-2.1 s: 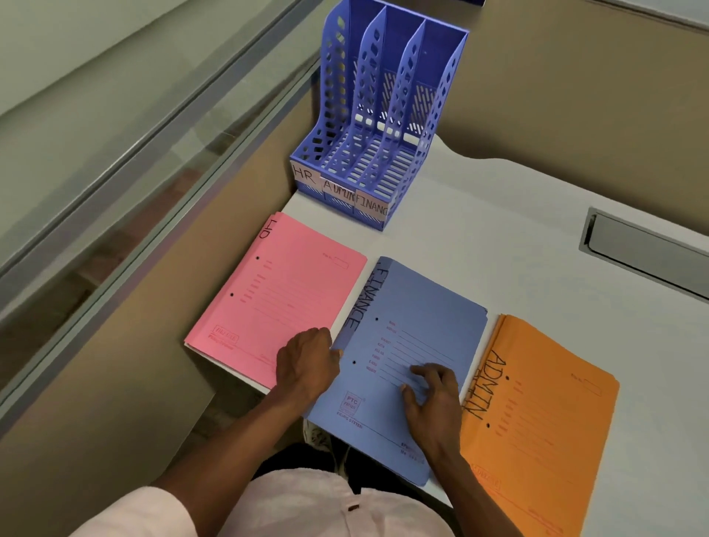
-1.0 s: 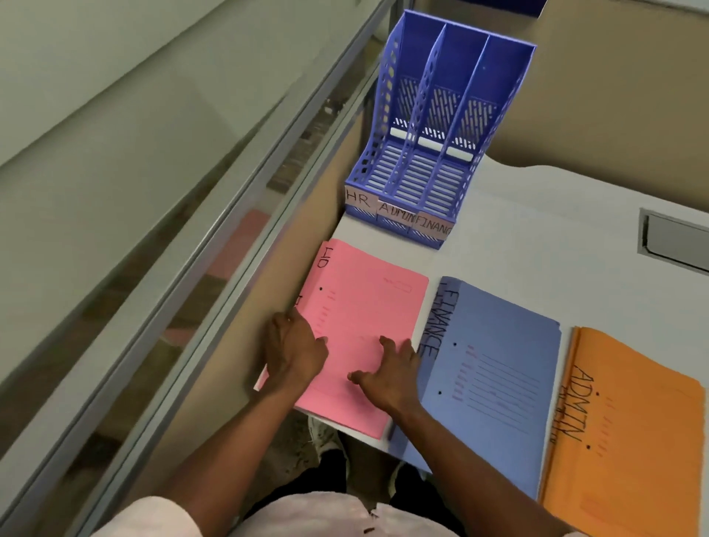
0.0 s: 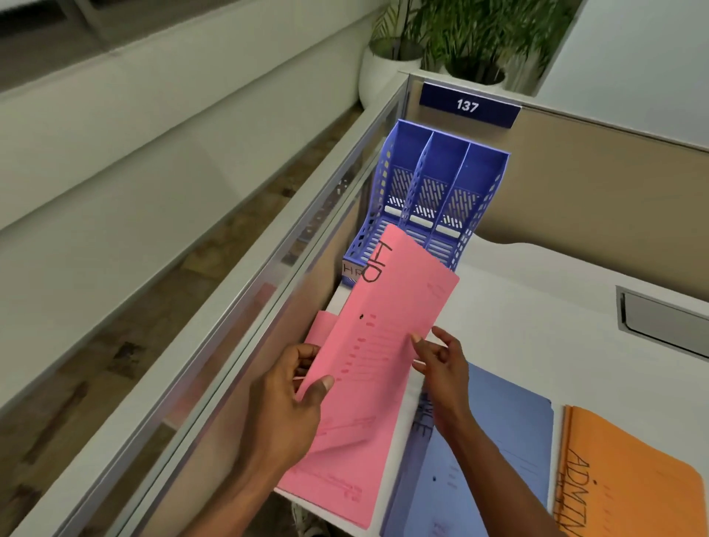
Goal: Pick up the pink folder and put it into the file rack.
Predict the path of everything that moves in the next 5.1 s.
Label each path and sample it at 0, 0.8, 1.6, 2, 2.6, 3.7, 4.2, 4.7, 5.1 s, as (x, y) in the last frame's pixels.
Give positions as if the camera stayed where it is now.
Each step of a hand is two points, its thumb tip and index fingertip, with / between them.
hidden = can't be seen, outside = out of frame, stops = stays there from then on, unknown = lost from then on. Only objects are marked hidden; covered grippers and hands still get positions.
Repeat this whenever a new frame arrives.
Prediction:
pink HR folder: (371, 341) (368, 130) (392, 154) (380, 184) (376, 193) (364, 178) stops
pink HR folder: (338, 476) (338, 476) (338, 476) (338, 476) (338, 476) (341, 412) (342, 408) (371, 350) (402, 223)
left hand: (329, 378)/(324, 358) (344, 233)/(334, 226) (364, 221)/(351, 207) (369, 222)/(350, 210) (358, 223)/(345, 218) (304, 409)/(290, 384) (310, 408)/(308, 382) (325, 394)/(328, 366) (360, 303)/(348, 276)
right hand: (411, 336)/(428, 329) (445, 23)/(425, 69) (413, 51)/(423, 70) (399, 117)/(422, 90) (381, 147)/(395, 135) (377, 401)/(400, 379) (379, 388)/(406, 378) (423, 303)/(426, 307) (452, 141)/(432, 164)

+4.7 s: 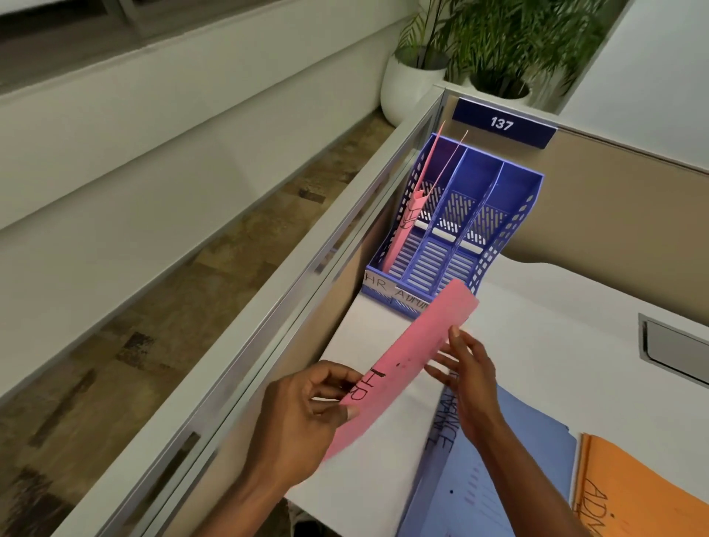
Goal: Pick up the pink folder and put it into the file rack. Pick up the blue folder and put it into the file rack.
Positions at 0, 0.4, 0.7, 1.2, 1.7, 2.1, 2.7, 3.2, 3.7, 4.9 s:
pink HR folder: (401, 368) (443, 242) (441, 185) (425, 164) (412, 201) (407, 199) (421, 209) stops
blue FINANCE folder: (510, 471) (510, 471) (510, 471) (510, 471) (510, 471) (510, 471) (510, 471) (510, 471) (518, 506) (540, 461)
left hand: (356, 410)/(361, 382) (402, 323)/(388, 293) (411, 267)/(392, 243) (417, 223)/(399, 209) (414, 219)/(405, 210) (402, 208)/(384, 199) (400, 297)/(390, 299) (447, 462)/(424, 442) (464, 486)/(432, 451) (493, 462)/(480, 422)
right hand: (454, 322)/(452, 325) (502, 165)/(474, 184) (516, 70)/(469, 103) (456, 59)/(460, 74) (419, 166)/(434, 146) (420, 171)/(437, 164) (485, 448)/(492, 440) (528, 535)/(558, 529) (528, 534)/(553, 525) (572, 475)/(576, 483)

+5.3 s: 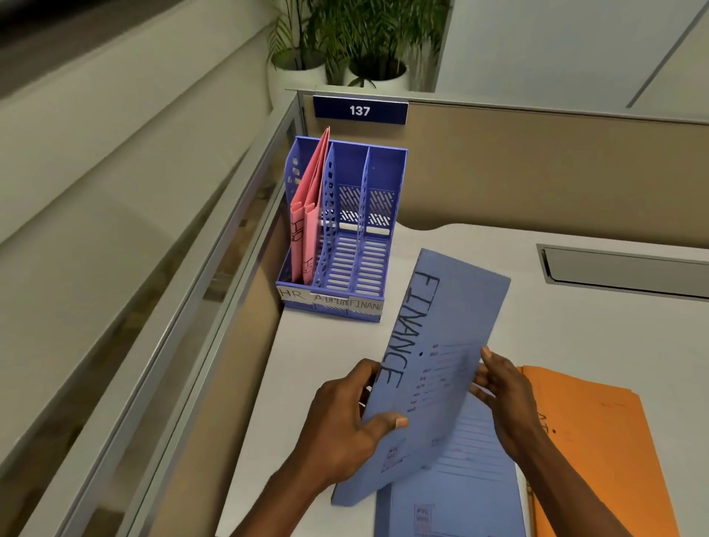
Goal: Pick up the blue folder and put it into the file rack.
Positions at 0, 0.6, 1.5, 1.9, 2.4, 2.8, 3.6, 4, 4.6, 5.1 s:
blue FINANCE folder: (427, 371) (376, 184) (364, 185) (365, 189) (367, 193) (374, 195) (374, 210) (365, 208) stops
blue FINANCE folder: (454, 482) (454, 482) (454, 482) (454, 482) (454, 482) (454, 482) (454, 482) (454, 482) (454, 482) (471, 446)
left hand: (407, 410)/(391, 371) (362, 287)/(342, 258) (368, 259)/(348, 255) (368, 256)/(346, 245) (369, 251)/(350, 241) (379, 239)/(355, 225) (379, 256)/(355, 245) (371, 267)/(346, 262) (376, 366)/(357, 359) (416, 436)/(392, 434)
right hand: (483, 354)/(471, 357) (415, 97)/(393, 133) (373, 88)/(378, 108) (366, 104)/(387, 108) (382, 97)/(388, 83) (369, 125)/(388, 99) (374, 163)/(384, 141) (392, 151)/(413, 145) (484, 487)/(496, 464) (477, 455)/(505, 441)

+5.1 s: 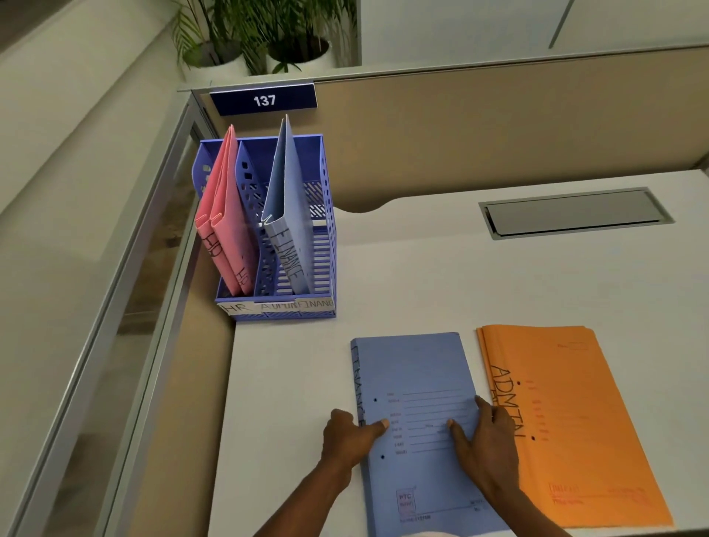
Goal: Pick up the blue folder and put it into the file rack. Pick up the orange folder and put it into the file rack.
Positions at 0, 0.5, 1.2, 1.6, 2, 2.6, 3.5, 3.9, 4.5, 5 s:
blue FINANCE folder: (423, 432) (412, 412) (327, 272) (234, 134) (272, 143) (295, 169) (309, 192) (311, 207) (313, 221) (313, 221)
left hand: (386, 424)/(363, 427) (390, 418)/(369, 402) (339, 350)/(305, 314) (297, 275)/(248, 245) (317, 242)/(276, 224) (324, 265)/(291, 262) (324, 245)/(298, 250) (318, 255)/(299, 267) (371, 354)/(349, 353) (503, 465)/(470, 463)
right hand: (450, 426)/(476, 405) (442, 378)/(465, 377) (363, 169)/(363, 179) outside/(259, 16) outside (245, 4)/(285, 63) (286, 129)/(307, 106) (286, 153)/(310, 136) (422, 340)/(427, 331) (605, 427)/(619, 428)

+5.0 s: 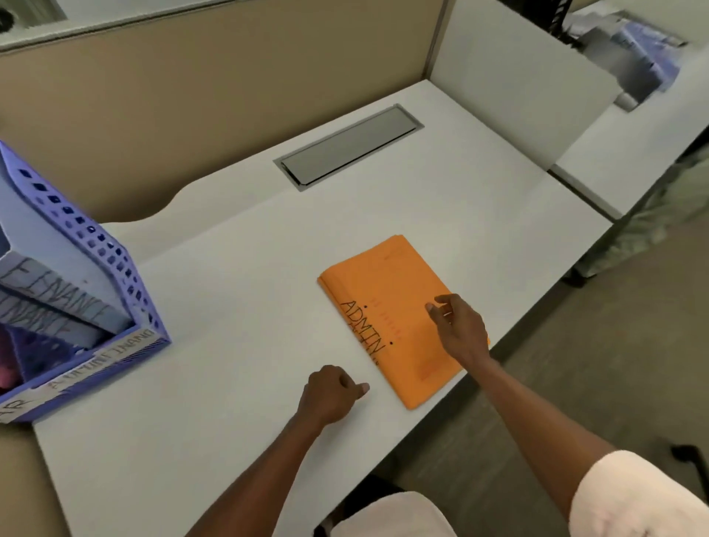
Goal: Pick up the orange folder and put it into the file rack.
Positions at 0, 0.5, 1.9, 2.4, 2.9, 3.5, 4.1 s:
orange ADMIN folder: (399, 319) (403, 313) (204, 349) (16, 448) outside outside outside
left hand: (373, 381)/(351, 397) (401, 329)/(384, 332) (169, 429)/(131, 382) unknown
right hand: (427, 305)/(438, 300) (424, 330)/(449, 311) (276, 318)/(272, 288) (73, 396)/(60, 351) outside outside outside

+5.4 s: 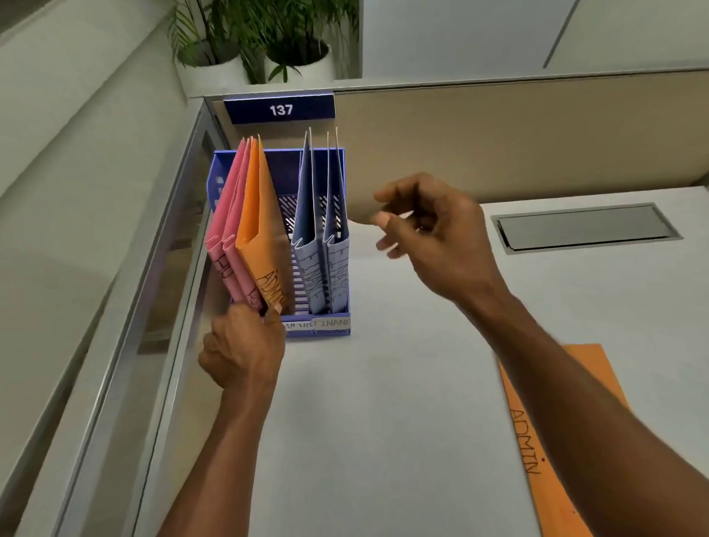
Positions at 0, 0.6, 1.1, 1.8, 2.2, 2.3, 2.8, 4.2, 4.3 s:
orange ADMIN folder: (559, 443) (559, 443) outside (591, 463) (497, 485) (450, 493) (241, 521) (217, 254) (231, 237)
left hand: (278, 312)/(259, 329) (516, 463)/(483, 458) (567, 438)/(543, 442) (479, 443)/(463, 421) (404, 467)/(397, 442) (379, 467)/(371, 453) (288, 481)/(248, 441) (258, 346)/(247, 339) (266, 325)/(252, 323)
right hand: (395, 231)/(395, 217) (576, 437)/(579, 428) (617, 443)/(648, 435) (529, 431)/(549, 425) (464, 399)/(474, 387) (441, 392)/(453, 375) (352, 396)/(366, 350) (173, 103)/(220, 136) (174, 93)/(226, 121)

